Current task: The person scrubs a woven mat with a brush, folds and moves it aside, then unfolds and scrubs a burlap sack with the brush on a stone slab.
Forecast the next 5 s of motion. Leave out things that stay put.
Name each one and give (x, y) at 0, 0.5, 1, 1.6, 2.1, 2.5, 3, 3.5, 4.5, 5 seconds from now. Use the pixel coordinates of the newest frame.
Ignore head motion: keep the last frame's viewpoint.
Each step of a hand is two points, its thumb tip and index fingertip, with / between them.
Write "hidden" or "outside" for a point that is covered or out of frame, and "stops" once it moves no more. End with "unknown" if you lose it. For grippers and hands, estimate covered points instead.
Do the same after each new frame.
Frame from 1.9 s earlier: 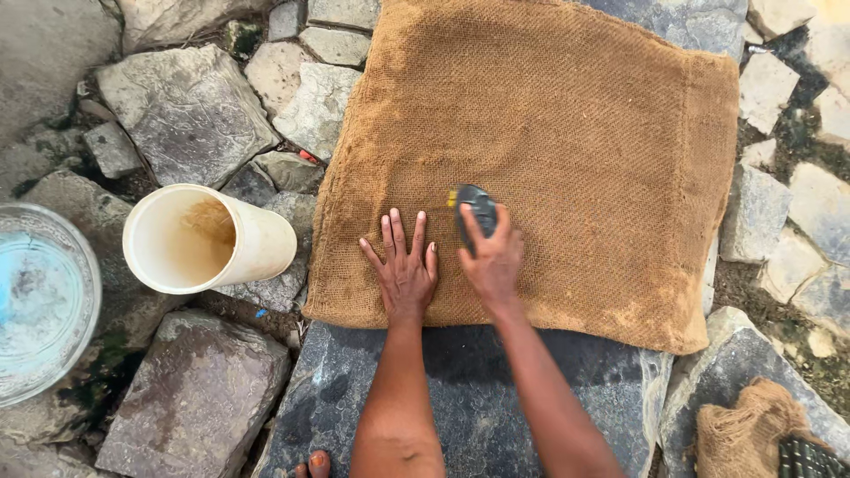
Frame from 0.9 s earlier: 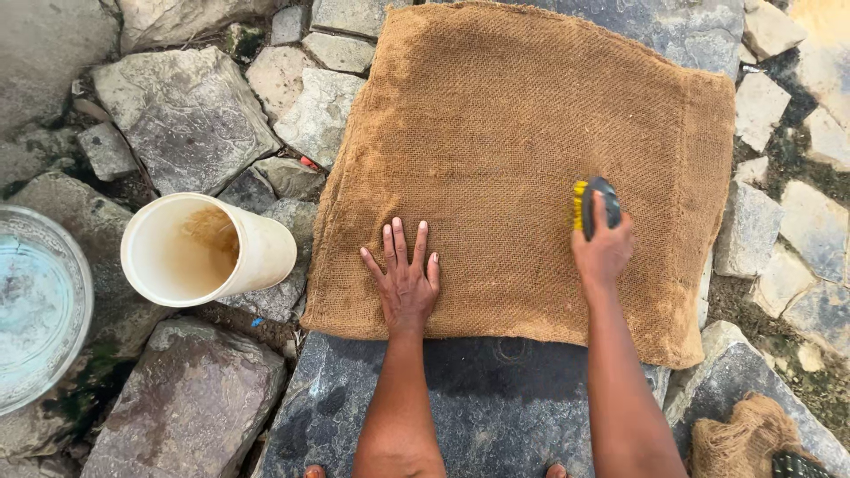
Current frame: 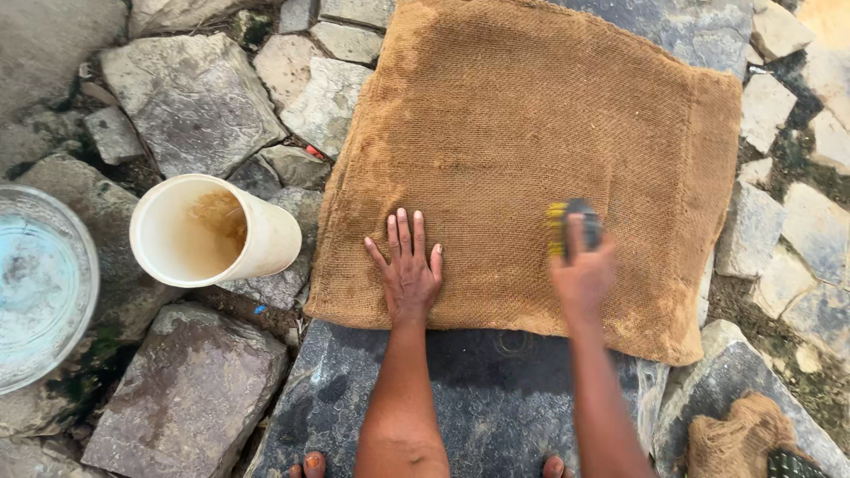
black scrub brush with yellow bristles: (575, 228) (576, 261) (484, 272) (590, 304) (620, 333) (582, 313) (680, 344) (658, 298) (670, 271) (657, 234)
left hand: (439, 246)/(416, 212) (438, 247)/(416, 213) (437, 246)/(416, 212) (439, 245)/(419, 212) (447, 249)/(435, 216) (552, 293)/(545, 259) stops
right hand: (554, 259)/(582, 218) (555, 294)/(578, 252) (479, 311)/(487, 264) (565, 326)/(602, 295) (595, 363)/(623, 326) (563, 348)/(593, 306) (641, 362)/(683, 329) (635, 326)/(668, 288) (635, 292)/(681, 257) (635, 264)/(670, 227)

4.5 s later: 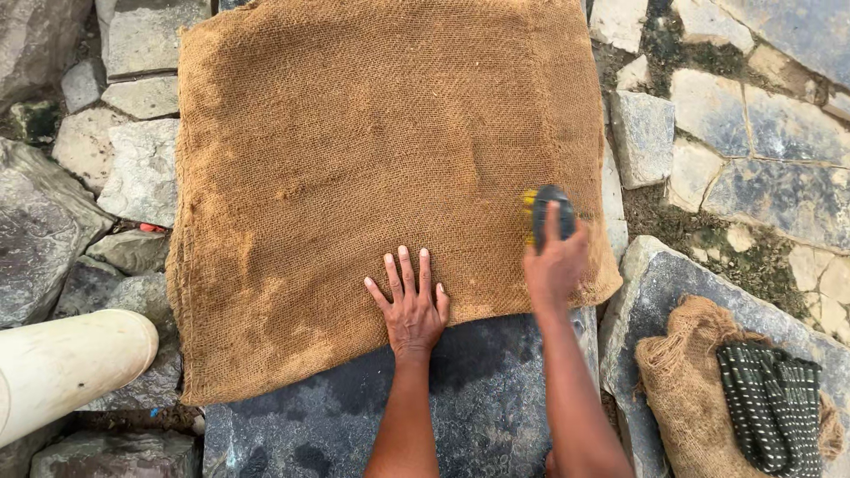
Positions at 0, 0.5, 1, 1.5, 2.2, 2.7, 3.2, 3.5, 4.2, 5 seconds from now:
black scrub brush with yellow bristles: (550, 215) (529, 181) (534, 191) (533, 189) (494, 138) (395, 171) (459, 188) (472, 198) (535, 215) (389, 235)
large brown burlap sack: (389, 175) (389, 175) (389, 175) (389, 175) (389, 175) (389, 175) (389, 175) (389, 175) (380, 182) (354, 194)
left hand: (437, 286)/(423, 250) (438, 286)/(422, 249) (429, 277)/(415, 256) (356, 225)/(326, 192) (350, 221)/(322, 191) (347, 222)/(318, 192) (346, 220)/(317, 189) (342, 220)/(313, 191) (431, 307)/(462, 288) (346, 302)/(336, 276)
right hand: (530, 246)/(550, 199) (523, 217)/(536, 170) (512, 209)/(543, 181) (506, 208)/(540, 183) (482, 164)/(501, 124) (400, 202)/(401, 155) (444, 217)/(473, 179) (463, 228)/(476, 184) (513, 234)/(542, 200) (376, 266)/(389, 218)

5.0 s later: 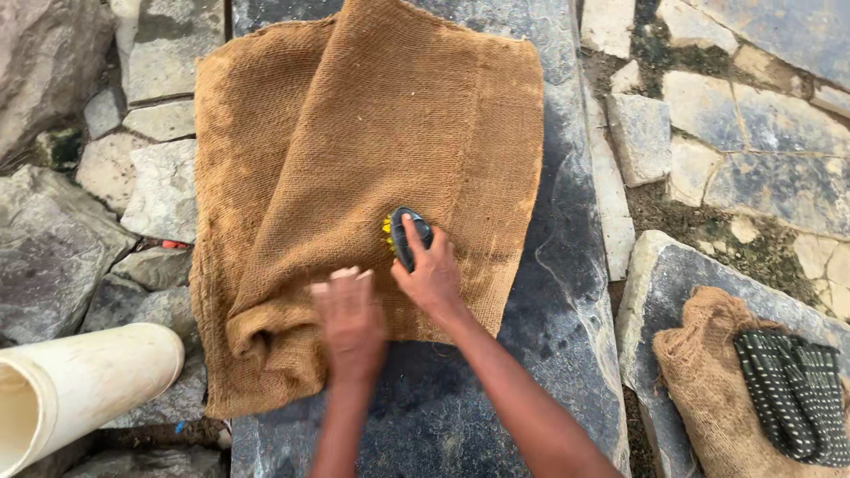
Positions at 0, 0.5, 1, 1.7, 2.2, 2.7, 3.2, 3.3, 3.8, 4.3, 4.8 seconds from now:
black scrub brush with yellow bristles: (408, 235) (440, 260) (419, 277) (444, 283) (518, 240) (482, 227) (418, 271) (439, 242) (405, 246) (517, 157) (509, 186)
left hand: (368, 302)/(357, 276) (389, 305)/(366, 270) (390, 305)/(367, 268) (390, 304)/(366, 267) (390, 305)/(368, 269) (388, 306)/(365, 269) (390, 306)/(368, 269) (390, 306)/(368, 270) (390, 302)/(367, 267) (393, 303)/(371, 268) (440, 335)/(439, 312)
right hand: (395, 266)/(407, 218) (450, 287)/(442, 244) (435, 301)/(431, 255) (454, 316)/(448, 267) (502, 274)/(514, 225) (482, 262)/(482, 218) (427, 302)/(413, 257) (444, 272)/(434, 228) (420, 275)/(412, 232) (503, 183)/(518, 139) (499, 214)/(506, 167)

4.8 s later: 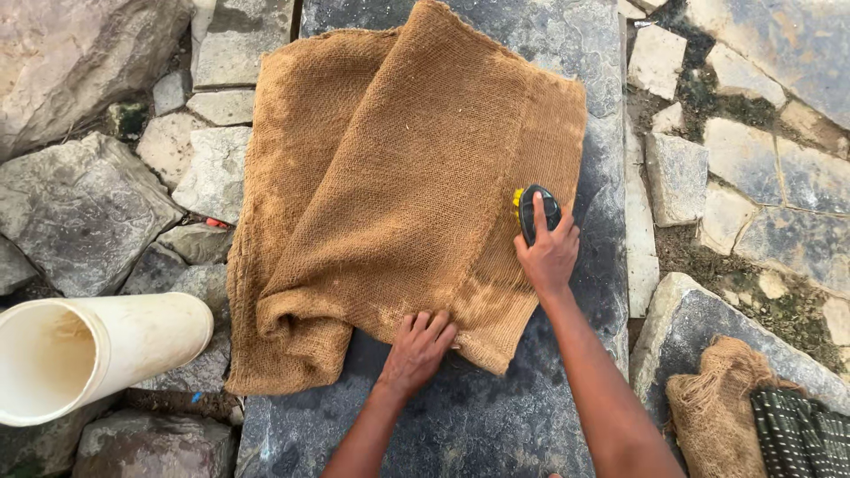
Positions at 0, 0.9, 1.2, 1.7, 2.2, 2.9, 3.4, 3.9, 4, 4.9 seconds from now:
black scrub brush with yellow bristles: (537, 211) (454, 315) (456, 294) (439, 292) (541, 206) (557, 251) (578, 223) (481, 234) (522, 201) (514, 167)
large brown burlap sack: (405, 199) (385, 238) stops
left hand: (452, 347)/(453, 324) (411, 316)/(383, 295) (415, 319)/(385, 295) (413, 321)/(384, 295) stops
right hand: (522, 237)/(537, 194) (456, 349)/(447, 312) (468, 315)/(443, 288) (457, 311)/(442, 274) (523, 240)/(552, 198) (545, 282)/(567, 239) (564, 254)/(572, 214) (486, 264)/(480, 222) (522, 232)/(522, 189) (504, 200)/(509, 154)

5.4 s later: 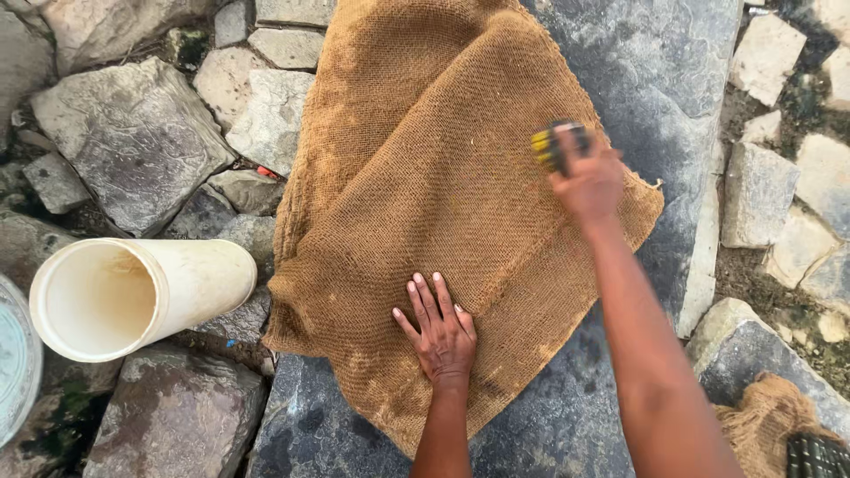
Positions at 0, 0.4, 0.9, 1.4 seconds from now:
black scrub brush with yellow bristles: (560, 145) (501, 193) (607, 144) (539, 150)
right hand: (554, 176)/(562, 129) (505, 217)/(516, 171) (583, 177)/(612, 134) (534, 181)/(540, 134)

